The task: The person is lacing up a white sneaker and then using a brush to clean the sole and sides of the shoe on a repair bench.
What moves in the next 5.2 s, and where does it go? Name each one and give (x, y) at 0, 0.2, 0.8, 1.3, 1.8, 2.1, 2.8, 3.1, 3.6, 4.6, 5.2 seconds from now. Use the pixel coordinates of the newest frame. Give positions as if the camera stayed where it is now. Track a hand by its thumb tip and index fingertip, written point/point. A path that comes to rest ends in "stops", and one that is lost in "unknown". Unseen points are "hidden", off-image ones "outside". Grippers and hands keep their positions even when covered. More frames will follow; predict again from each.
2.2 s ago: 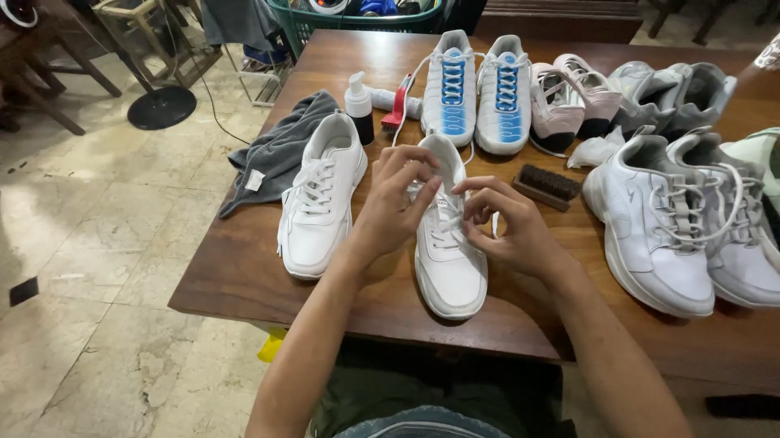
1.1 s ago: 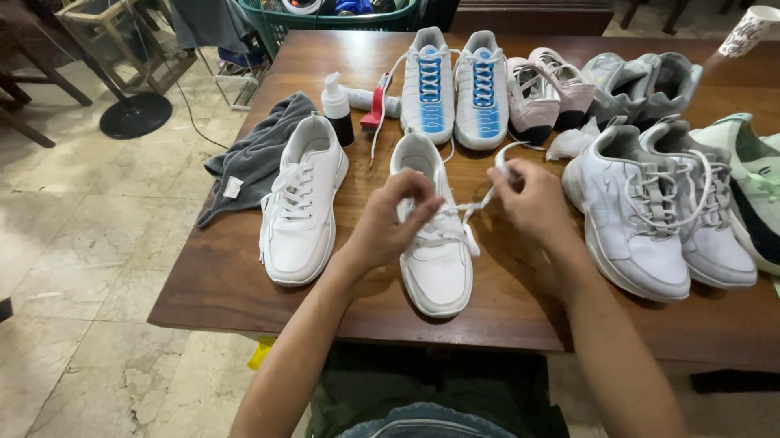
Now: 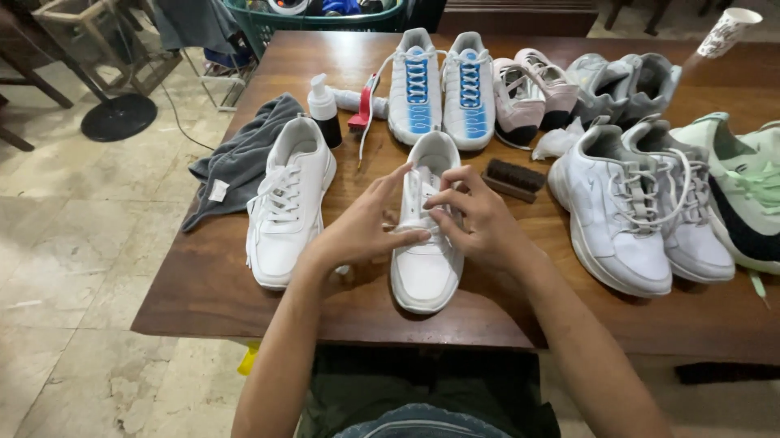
white shoelace: (420, 219) (407, 219) (424, 206) (418, 205) (416, 202) (415, 207) (407, 237) (407, 239) (414, 237) (435, 218) (457, 199)
left hand: (425, 239)/(415, 161) (413, 228)/(414, 174) (416, 201)/(424, 195) (401, 189)/(411, 176) (403, 183)/(411, 172) (388, 173)/(393, 157) (402, 201)/(402, 183) (400, 212)/(403, 199) (415, 213)/(410, 205) (406, 223)/(401, 214) (408, 228)/(411, 213)
right hand: (430, 210)/(428, 203) (425, 220)/(427, 209) (427, 220)/(427, 214) (442, 215)/(442, 220) (425, 214)/(426, 213) (473, 201)/(473, 218) (425, 212)/(423, 210) (420, 213)/(416, 210) (421, 208)/(424, 208) (447, 236)/(462, 215) (572, 140)/(550, 170)

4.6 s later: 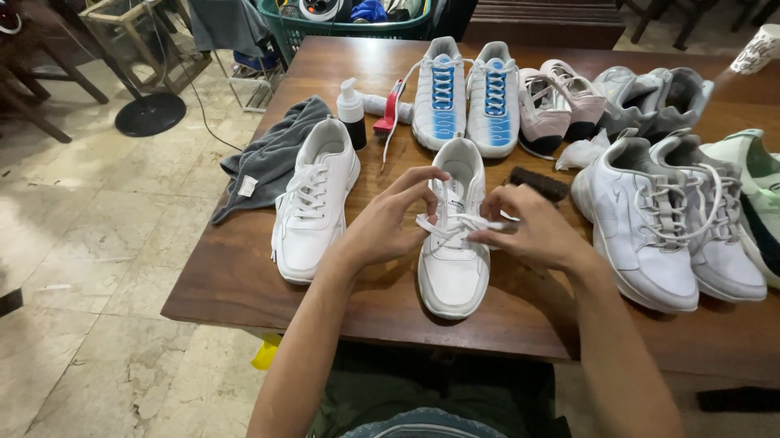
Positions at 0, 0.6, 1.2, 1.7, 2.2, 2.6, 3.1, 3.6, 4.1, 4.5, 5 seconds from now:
white shoelace: (461, 223) (484, 205) (465, 213) (469, 208) (488, 198) (496, 222) (486, 227) (483, 228) (461, 216) (464, 211) (452, 204)
left hand: (435, 225)/(431, 216) (436, 230)/(440, 216) (460, 219)/(459, 211) (463, 214)/(456, 215) (472, 226)/(470, 217) (469, 235)/(454, 255) (458, 205)/(464, 189) (466, 214)/(465, 204) (380, 162)/(384, 161) (463, 205)/(457, 185) (440, 193)/(434, 189)
right hand: (472, 241)/(488, 220) (604, 150)/(581, 180) (461, 218)/(464, 196) (471, 199)/(472, 194) (535, 160)/(530, 158) (545, 152)/(528, 152) (483, 198)/(487, 185) (470, 214)/(481, 204) (470, 203)/(472, 206) (467, 212)/(472, 209) (458, 207)/(461, 204)

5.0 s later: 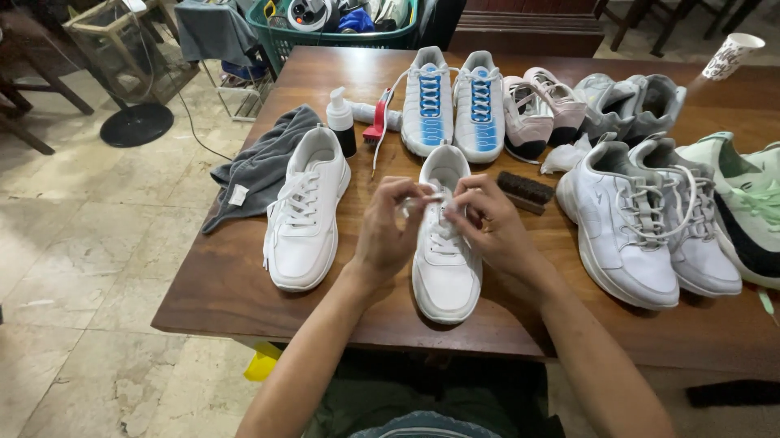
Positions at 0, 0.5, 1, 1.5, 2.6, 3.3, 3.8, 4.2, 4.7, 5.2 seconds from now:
white shoelace: (441, 209) (470, 207) (447, 216) (436, 212) (437, 210) (449, 211) (446, 211) (445, 214) (428, 220) (423, 211)
left hand: (429, 198)/(422, 194) (451, 231)/(459, 233) (392, 187)/(356, 139) (412, 202)/(410, 191) (399, 213)/(406, 160) (432, 212)/(456, 198) (429, 206)/(443, 196) (417, 192)/(426, 177) (395, 176)/(397, 161) (373, 164)/(379, 159)
right hand: (447, 212)/(450, 209) (559, 158)/(566, 159) (504, 175)/(522, 156) (445, 222)/(448, 216) (456, 212)/(456, 206) (456, 207)/(450, 206) (455, 220)/(452, 217) (478, 221)/(479, 233) (471, 250)/(479, 261) (444, 243)/(432, 205)

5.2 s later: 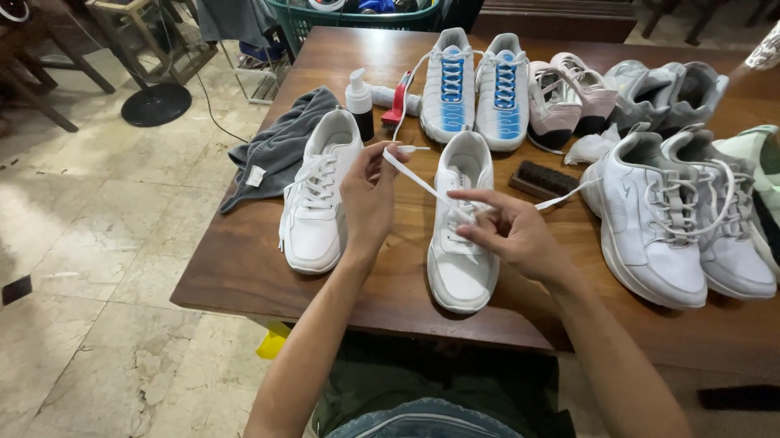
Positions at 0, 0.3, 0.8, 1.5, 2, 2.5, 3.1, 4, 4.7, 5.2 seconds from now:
white shoelace: (441, 197) (444, 197) (446, 218) (450, 217) (479, 190) (478, 193) (478, 205) (479, 196) (488, 188) (495, 192)
left hand: (392, 147)/(398, 142) (394, 149)/(401, 145) (435, 175)/(439, 164) (450, 203)/(450, 194) (449, 213)/(444, 199) (447, 211)/(444, 199) (454, 203)/(468, 192) (463, 207)/(471, 188) (484, 190)/(469, 192) (489, 194)/(474, 208)
right hand: (462, 231)/(451, 191) (466, 224)/(457, 189) (466, 225)/(468, 231) (458, 209)/(458, 201) (587, 149)/(581, 147) (518, 174)/(529, 188) (512, 178)/(519, 171) (495, 182)/(496, 176) (506, 178)/(507, 176) (527, 170)/(526, 169)

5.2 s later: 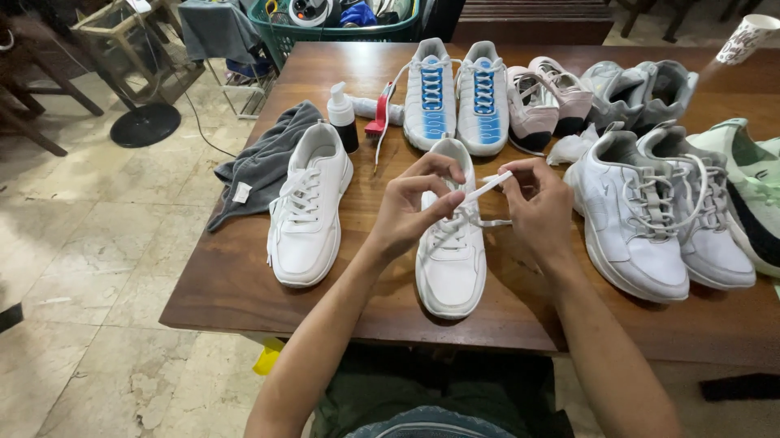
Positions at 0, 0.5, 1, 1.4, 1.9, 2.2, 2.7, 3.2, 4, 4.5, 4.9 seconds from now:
white shoelace: (473, 197) (480, 215) (471, 220) (471, 221) (462, 220) (451, 208) (451, 204) (450, 205) (439, 200) (425, 205) (428, 211)
left hand: (465, 200)/(452, 214) (468, 206)/(461, 224) (455, 195)/(456, 187) (458, 198)/(457, 192) (455, 188)/(450, 188) (416, 166)/(422, 164) (457, 196)/(449, 182) (451, 185)/(444, 183) (365, 160)/(361, 152) (378, 153)/(329, 122) (416, 188)/(376, 179)
right hand: (505, 174)/(503, 173) (488, 176)/(493, 169) (469, 192)/(481, 183) (463, 196)/(475, 188) (463, 194)/(466, 194) (466, 198)/(469, 195) (463, 202)/(464, 196) (456, 202)/(454, 186) (507, 189)/(521, 188) (450, 200)/(450, 183) (444, 210)/(446, 199)

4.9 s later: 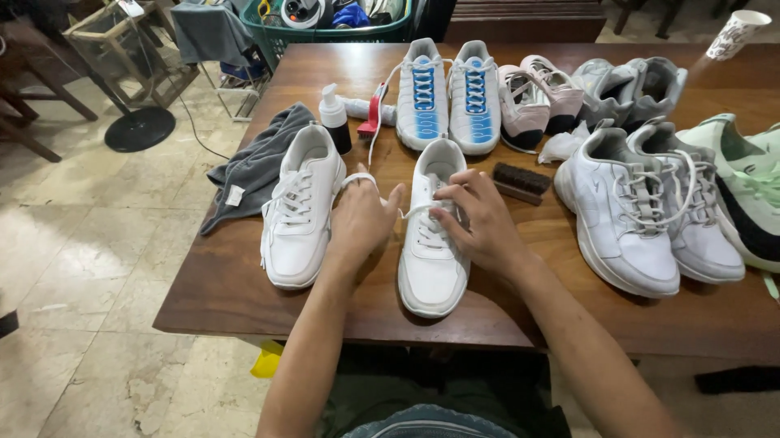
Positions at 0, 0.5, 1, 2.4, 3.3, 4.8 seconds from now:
white sneaker: (434, 236) (438, 234) (451, 234) stops
white shoelace: (420, 211) (421, 207) (438, 208) (438, 198) (420, 203) (431, 217)
left hand: (408, 188)/(367, 179) (396, 169)/(382, 197) (435, 220)/(435, 171) (416, 171)/(422, 169) (384, 161)/(383, 142) (434, 196)/(432, 181)
right hand: (434, 209)/(437, 198) (440, 204)/(447, 194) (448, 203)/(453, 194) (445, 205)/(447, 201) (445, 237)/(452, 244) (439, 197)/(438, 191)

